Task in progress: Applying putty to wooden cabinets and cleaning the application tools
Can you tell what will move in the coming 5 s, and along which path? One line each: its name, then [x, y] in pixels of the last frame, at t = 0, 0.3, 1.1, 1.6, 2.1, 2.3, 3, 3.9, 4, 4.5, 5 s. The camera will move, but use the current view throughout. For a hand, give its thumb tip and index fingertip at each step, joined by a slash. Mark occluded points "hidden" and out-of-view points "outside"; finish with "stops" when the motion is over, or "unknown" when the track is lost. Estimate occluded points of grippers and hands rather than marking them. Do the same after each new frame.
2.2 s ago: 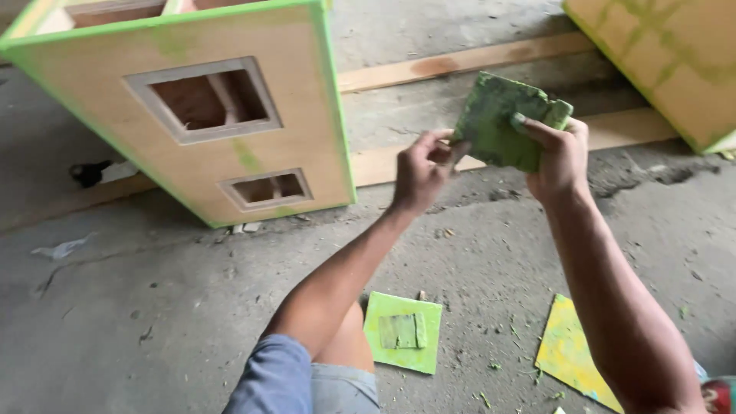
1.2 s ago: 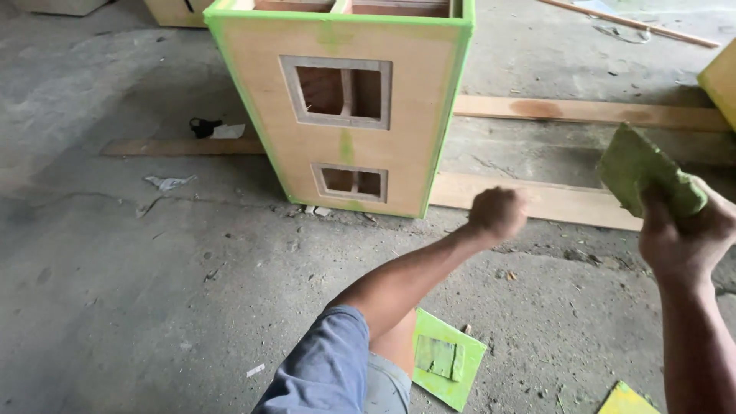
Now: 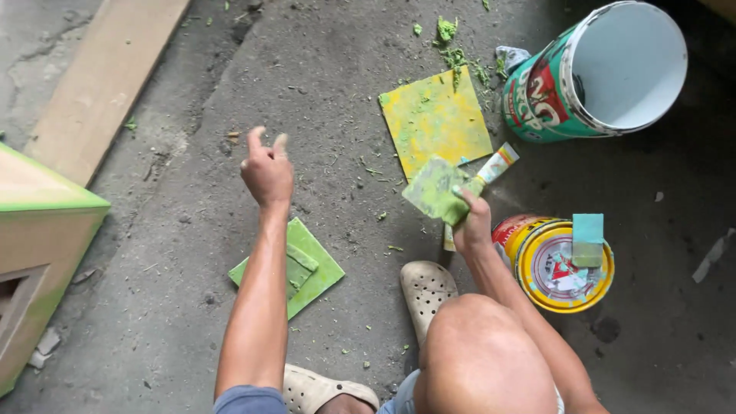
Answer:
wide scraper caked with green putty: [440, 191] [445, 148] [408, 162] [416, 164] [393, 187] [451, 121] [446, 112] stops
metal scraper with green grip edge: [298, 269] [298, 269] [298, 269] [298, 269] [298, 269] [298, 269] [298, 269] [292, 268] [310, 224] [412, 143] [407, 168]
left hand: [279, 147]/[259, 121] [299, 143]/[277, 129] [292, 186]/[326, 153] [292, 190]/[330, 155] [296, 192]/[335, 156] [345, 181]/[356, 189] [407, 176]/[388, 158] [253, 274]/[233, 272] [252, 275]/[227, 272] [339, 207]/[307, 184] [400, 167]/[389, 167]
right hand: [457, 188]/[458, 188] [449, 163]/[458, 157] [409, 190]/[403, 163] [406, 187]/[407, 172] [400, 189]/[402, 183] [456, 130]/[467, 123] [498, 173]/[436, 129] [309, 268]/[304, 250] [335, 227]/[333, 216] [438, 145]/[442, 134] [421, 187]/[433, 175]

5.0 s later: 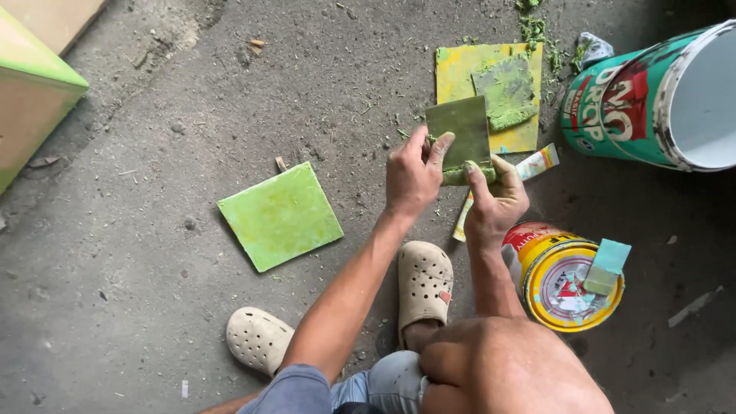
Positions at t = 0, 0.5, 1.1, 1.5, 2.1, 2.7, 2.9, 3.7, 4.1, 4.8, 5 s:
metal scraper with green grip edge: [460, 139] [490, 137] [495, 132] [499, 140] [476, 134] [490, 143] stops
small teal-bladed putty knife: [606, 267] [606, 267] [606, 267] [606, 267] [606, 267] [606, 267] [608, 265] outside [655, 362] [621, 338] [615, 323]
round yellow-rimmed can lid: [573, 285] [573, 285] [573, 285] [573, 285] [573, 285] [573, 285] [571, 283] [628, 301] [617, 177] [496, 165] [487, 164]
left hand: [453, 135]/[436, 132] [440, 138]/[442, 142] [465, 143]/[459, 123] [434, 147]/[407, 111] [420, 184]/[418, 164] [533, 334]/[565, 281] [536, 326]/[563, 283] [581, 327]/[599, 306] [587, 159]/[590, 163] [474, 140]/[480, 146] [467, 134]/[470, 152]
right hand: [467, 165]/[485, 155] [497, 162]/[516, 156] [505, 149]/[515, 146] [508, 161]/[525, 155] [470, 153]/[487, 148] [581, 285]/[617, 286] [583, 283]/[610, 284] outside [652, 380]/[648, 364] [599, 344]/[605, 335] [597, 328]/[601, 323]

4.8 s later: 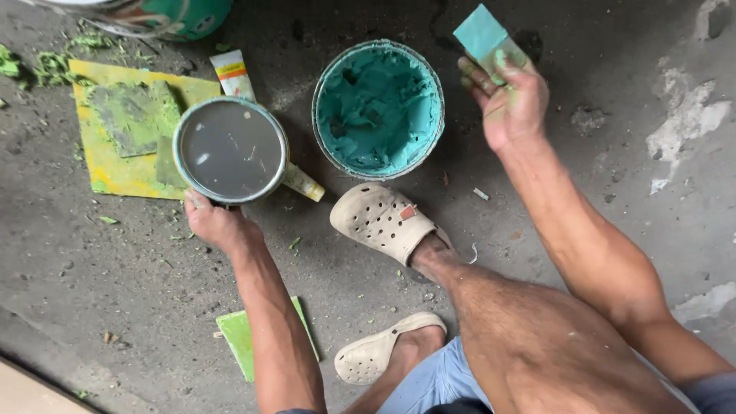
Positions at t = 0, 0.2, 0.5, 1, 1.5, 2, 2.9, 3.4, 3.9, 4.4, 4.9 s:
small teal-bladed putty knife: [491, 44] [472, 38] [529, 16] [466, 67] [422, 64] [382, 94] [370, 103] [365, 107] [412, 103] [482, 93] [458, 104]
round yellow-rimmed can lid: [231, 149] [229, 160] [263, 162] [223, 159] [187, 158] [236, 145] [247, 113] [249, 115] [203, 146] [330, 124] [350, 129]
left hand: [185, 192]/[198, 178] [174, 204]/[204, 191] [189, 185]/[219, 173] [158, 196]/[180, 170] [209, 206]/[203, 187] [268, 176]/[241, 166] [303, 149]/[284, 141] [301, 153]/[279, 143] [253, 196]/[209, 179] [321, 178]/[329, 171] [373, 189]/[381, 165]
right hand: [496, 69]/[496, 41] [477, 57]/[482, 36] [523, 35]/[537, 20] [484, 81]/[472, 55] [438, 60]/[436, 53] [381, 107]/[387, 113] [369, 114]/[366, 112] [370, 111]/[373, 93] [431, 103]/[421, 86] [504, 105]/[488, 80] [483, 113]/[471, 77]

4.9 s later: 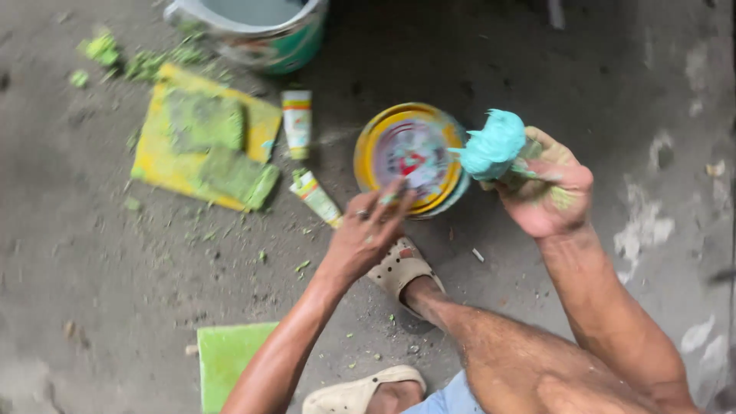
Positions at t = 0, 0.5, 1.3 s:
small teal-bladed putty knife: [504, 152] [252, 271] [175, 304]
round yellow-rimmed can lid: [407, 159] [374, 181] [374, 181]
left hand: [400, 219]/[416, 197] [257, 339]/[249, 332] [319, 281]/[300, 263]
right hand: [517, 164]/[513, 137] [271, 271]/[233, 260] [180, 303]/[147, 303]

